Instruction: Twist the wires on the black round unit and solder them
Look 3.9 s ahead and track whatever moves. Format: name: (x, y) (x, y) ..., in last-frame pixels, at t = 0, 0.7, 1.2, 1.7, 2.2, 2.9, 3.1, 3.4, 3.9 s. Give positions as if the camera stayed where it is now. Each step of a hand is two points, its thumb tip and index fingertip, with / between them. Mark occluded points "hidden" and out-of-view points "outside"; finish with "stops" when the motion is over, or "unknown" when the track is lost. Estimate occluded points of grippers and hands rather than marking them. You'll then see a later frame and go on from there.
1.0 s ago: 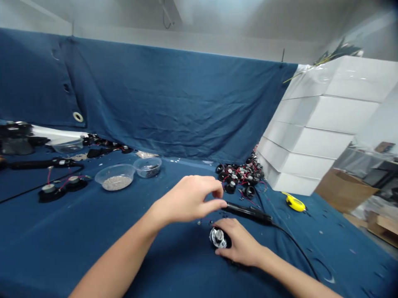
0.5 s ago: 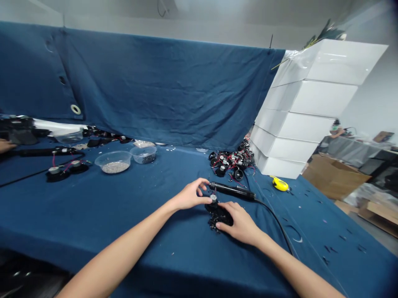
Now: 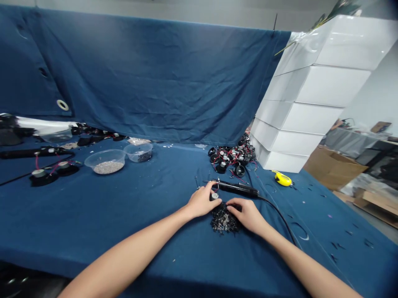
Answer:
black round unit with silver motor and wires: (214, 198) (203, 199) (207, 199) (208, 198) (210, 197) (211, 197) (210, 197) stops
left hand: (221, 202)/(218, 183) (207, 213)/(209, 194) (205, 211)/(212, 194) (209, 211)/(211, 193) (211, 210)/(213, 193) (212, 209)/(213, 193) (211, 209)/(214, 193) (207, 206)/(212, 193) (206, 206)/(212, 194)
right hand: (229, 207)/(225, 206) (226, 204)/(222, 203) (228, 197)/(224, 197) (229, 196)/(226, 190) (224, 200)/(222, 197) (220, 202)/(218, 198) (219, 205)/(218, 203) (217, 206)/(215, 206) (215, 204)/(212, 204)

